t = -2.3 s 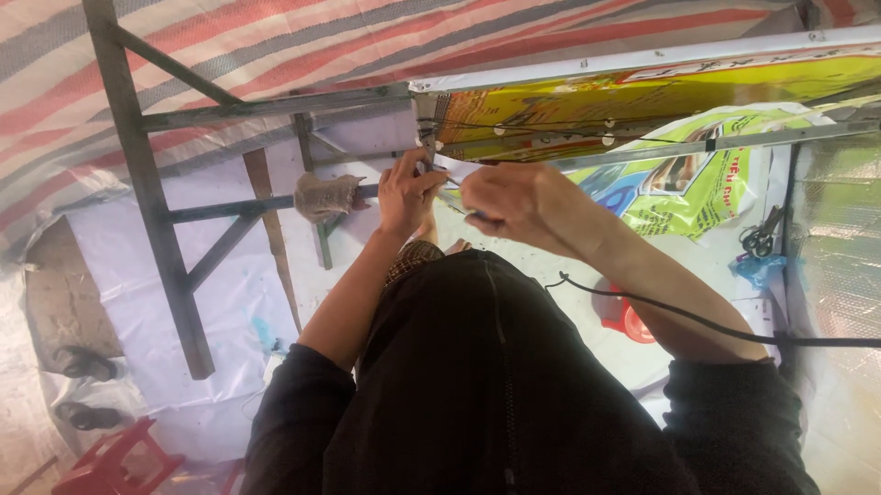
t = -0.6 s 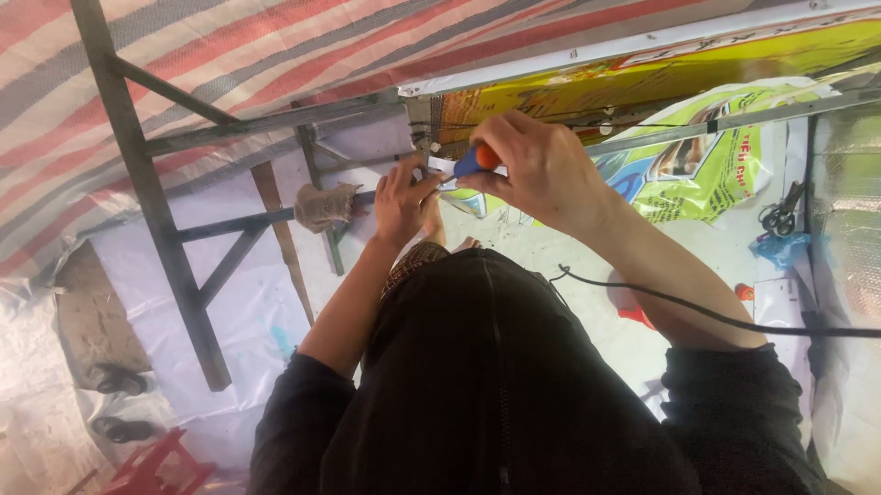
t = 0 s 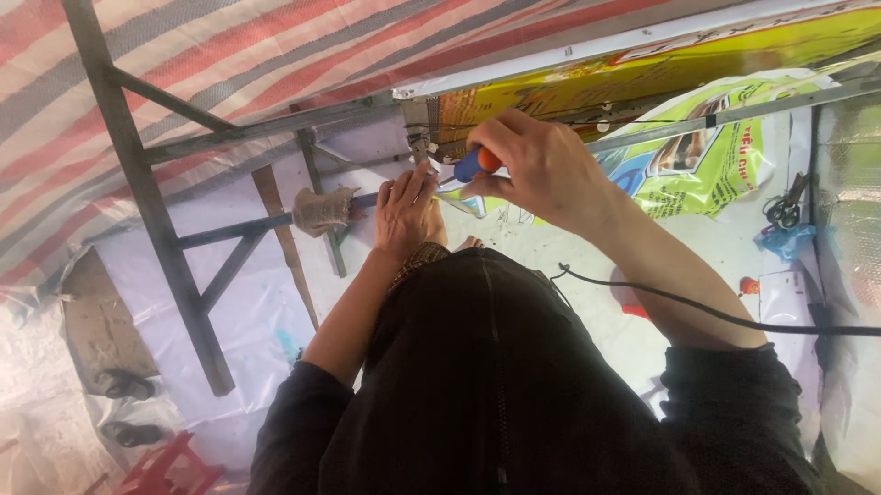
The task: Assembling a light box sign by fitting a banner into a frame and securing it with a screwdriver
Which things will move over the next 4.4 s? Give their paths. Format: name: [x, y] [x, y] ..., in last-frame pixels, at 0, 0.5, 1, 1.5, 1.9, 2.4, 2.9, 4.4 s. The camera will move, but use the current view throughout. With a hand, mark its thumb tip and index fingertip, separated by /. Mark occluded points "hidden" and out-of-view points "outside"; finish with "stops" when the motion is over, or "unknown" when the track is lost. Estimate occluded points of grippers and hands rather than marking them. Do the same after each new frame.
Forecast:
blue and orange screwdriver: [471, 165] [470, 170] [469, 172] [472, 177] [473, 178] [475, 179] [479, 184] [487, 191]
green printed banner: [670, 158] [676, 156] [680, 162] [686, 163] [686, 165] [689, 169] [695, 175] [700, 206]
left hand: [431, 196]/[435, 177] [431, 209]/[435, 178] [432, 206]/[436, 176] [432, 209]/[436, 177] [433, 205]/[436, 177] [429, 214]/[436, 177] stops
right hand: [465, 190]/[470, 156] [471, 188]/[470, 157] [470, 183]/[463, 154] [470, 198]/[465, 167] [469, 201]/[476, 167] [475, 194]/[476, 166] [480, 201]/[480, 175] [485, 208]/[501, 185]

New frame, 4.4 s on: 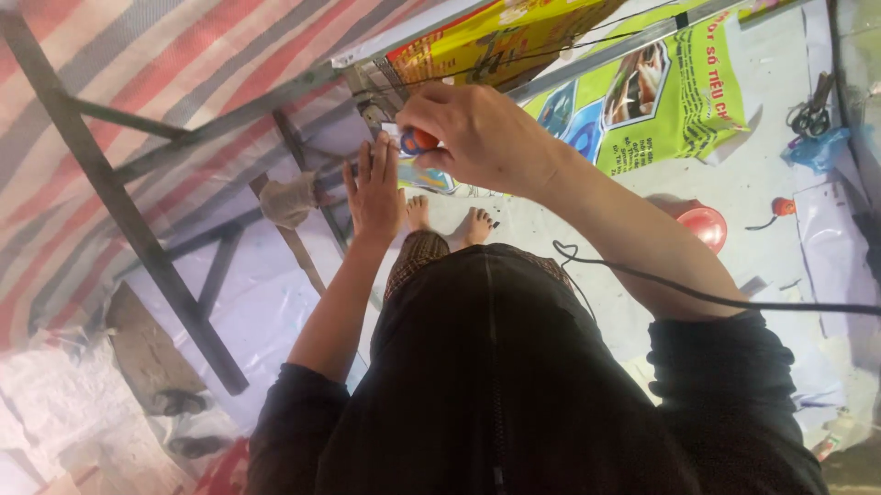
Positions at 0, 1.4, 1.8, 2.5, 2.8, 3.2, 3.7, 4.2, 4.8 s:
blue and orange screwdriver: [412, 142] [390, 133] [391, 132] [385, 131] [390, 131] [382, 136] [470, 87] [519, 157] [713, 232]
green printed banner: [633, 107] [535, 82] [530, 80] [531, 78] [538, 81] [547, 90] [494, 117] [494, 117] [644, 115]
small brownish bag of screws: [286, 201] [286, 201] [286, 201] [286, 201] [286, 201] [286, 201] [306, 196] [401, 177] [713, 226]
left hand: [395, 184]/[392, 143] [392, 181]/[391, 147] [391, 183]/[390, 145] [394, 184]/[391, 146] [395, 182]/[392, 146] [394, 187]/[394, 147] [331, 201]/[323, 167] [390, 172]/[398, 166] [509, 133]/[507, 96]
right hand: [418, 161]/[421, 131] [394, 149]/[385, 122] [390, 169]/[390, 126] [388, 150]/[384, 122] [384, 177]/[385, 121] [378, 167]/[377, 130] [461, 97]/[482, 66] [479, 175]/[497, 118] [684, 226]/[698, 237]

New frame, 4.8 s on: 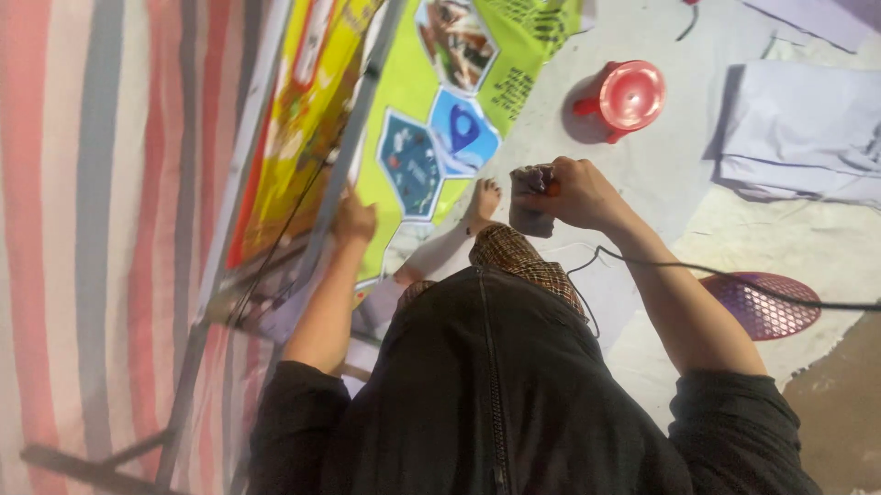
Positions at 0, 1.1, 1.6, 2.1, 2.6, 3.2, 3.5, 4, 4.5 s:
blue and orange screwdriver: [552, 186] [551, 90] [590, 89] outside outside outside outside outside outside
green printed banner: [447, 110] [477, 64] outside outside outside outside outside outside outside
small brownish bag of screws: [531, 201] [507, 42] [556, 11] outside outside outside outside outside outside
left hand: [376, 207]/[349, 183] [432, 242]/[446, 227] [553, 50]/outside outside outside outside outside outside outside
right hand: [523, 205]/[548, 195] [497, 115]/[493, 117] [523, 118]/[528, 120] outside outside outside outside outside outside

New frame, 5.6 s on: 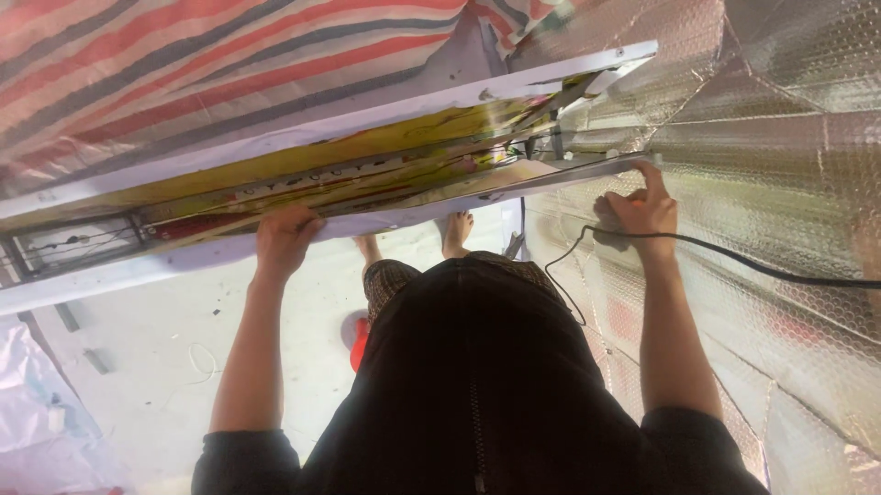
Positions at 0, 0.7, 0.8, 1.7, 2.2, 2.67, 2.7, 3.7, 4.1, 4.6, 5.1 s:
blue and orange screwdriver: hidden hidden hidden hidden hidden hidden hidden [556, 209] [552, 208] [509, 206] [492, 228]
green printed banner: [372, 221] [380, 219] [376, 222] [369, 222] [366, 223] [368, 220] [370, 220] [358, 222] [352, 222] [349, 226] [321, 241]
small brownish bag of screws: [611, 223] [621, 203] [623, 201] [621, 196] [621, 197] [572, 204] [557, 212] [483, 206] [480, 205] [488, 209] [499, 231]
left hand: [322, 223]/[318, 223] [321, 223]/[316, 221] [340, 223]/[331, 221] [476, 189]/[472, 185] [465, 196]/[466, 187] [470, 191]/[472, 188] [470, 191]/[472, 188] [475, 193]/[473, 187] [476, 192]/[475, 192] [475, 190]/[472, 186] [415, 218]/[411, 200]
right hand: [610, 197]/[630, 166] [614, 172]/[623, 171] [612, 169]/[621, 170] [605, 167]/[617, 164] [607, 167]/[618, 163] [565, 183]/[568, 171] [548, 191]/[548, 179] [479, 191]/[493, 194] [482, 194]/[493, 197] [484, 198]/[491, 190] [485, 215]/[501, 208]

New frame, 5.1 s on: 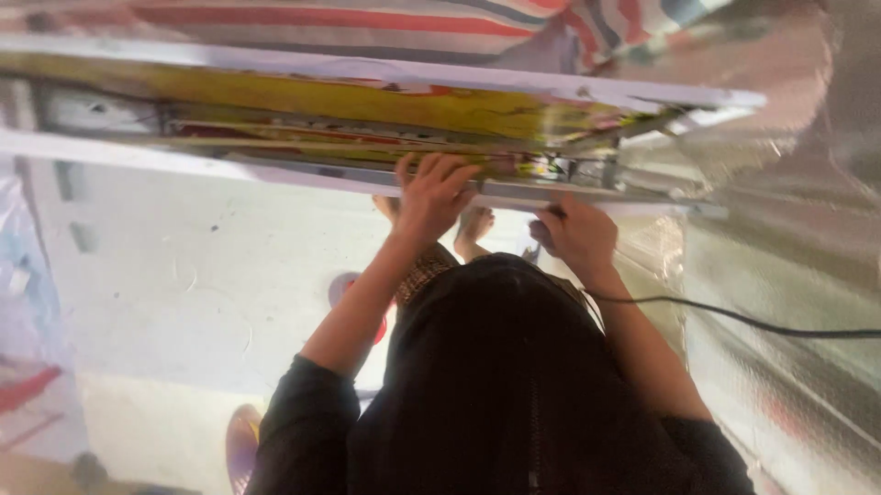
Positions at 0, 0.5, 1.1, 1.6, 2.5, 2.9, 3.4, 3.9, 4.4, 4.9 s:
blue and orange screwdriver: [539, 229] [516, 243] [450, 259] [398, 272] [392, 288] hidden hidden hidden hidden hidden
green printed banner: [372, 186] [391, 205] [262, 187] [199, 181] [178, 172] [145, 161] [66, 153] [30, 150] [56, 162] [56, 158]
small brownish bag of screws: [545, 234] [554, 258] [413, 240] [420, 244] [356, 232] [177, 193] [144, 191] [146, 193] [162, 203] [159, 194]
left hand: [471, 194]/[475, 174] [382, 208]/[370, 213] [354, 212]/[347, 207] [105, 169]/[93, 147] [123, 158]/[118, 153] [144, 160]/[132, 152] [138, 161]/[125, 156] outside outside [131, 167]/[115, 152]
right hand: [538, 213]/[555, 212] [536, 238]/[547, 217] [399, 217]/[416, 213] [405, 215]/[428, 219] [352, 199]/[374, 194] [170, 165]/[183, 151] [150, 167]/[146, 155] [151, 168]/[153, 163] [158, 175]/[179, 179] [157, 170]/[178, 176]

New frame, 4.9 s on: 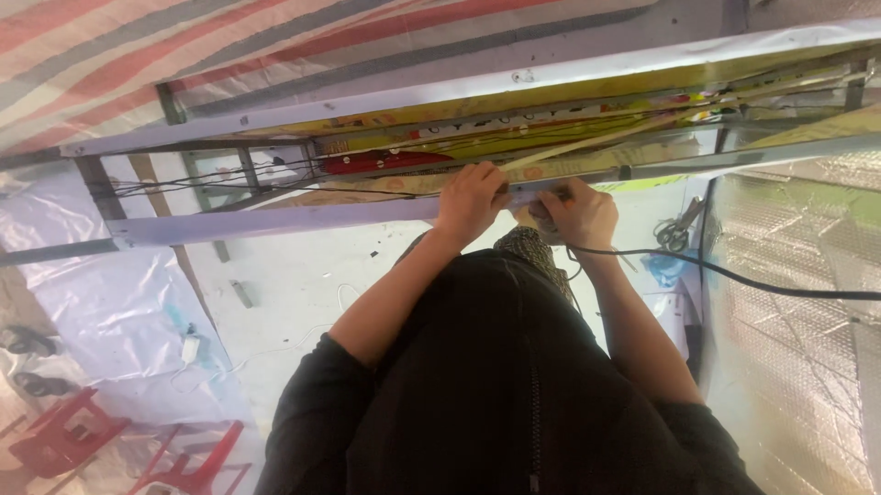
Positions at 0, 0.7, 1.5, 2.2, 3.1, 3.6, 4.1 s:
blue and orange screwdriver: hidden [621, 230] [629, 230] [628, 231] [736, 246] [837, 191] [839, 188]
green printed banner: [427, 209] [424, 202] [432, 203] [432, 203] [540, 193] [563, 192] [561, 189]
small brownish bag of screws: [545, 220] [543, 211] [548, 214] [548, 215] [764, 216] [833, 154] [860, 128]
right hand: [541, 196]/[564, 196] [540, 185]/[559, 183] [538, 183]/[560, 185] [538, 183]/[560, 185] [802, 222]/[806, 195] outside outside

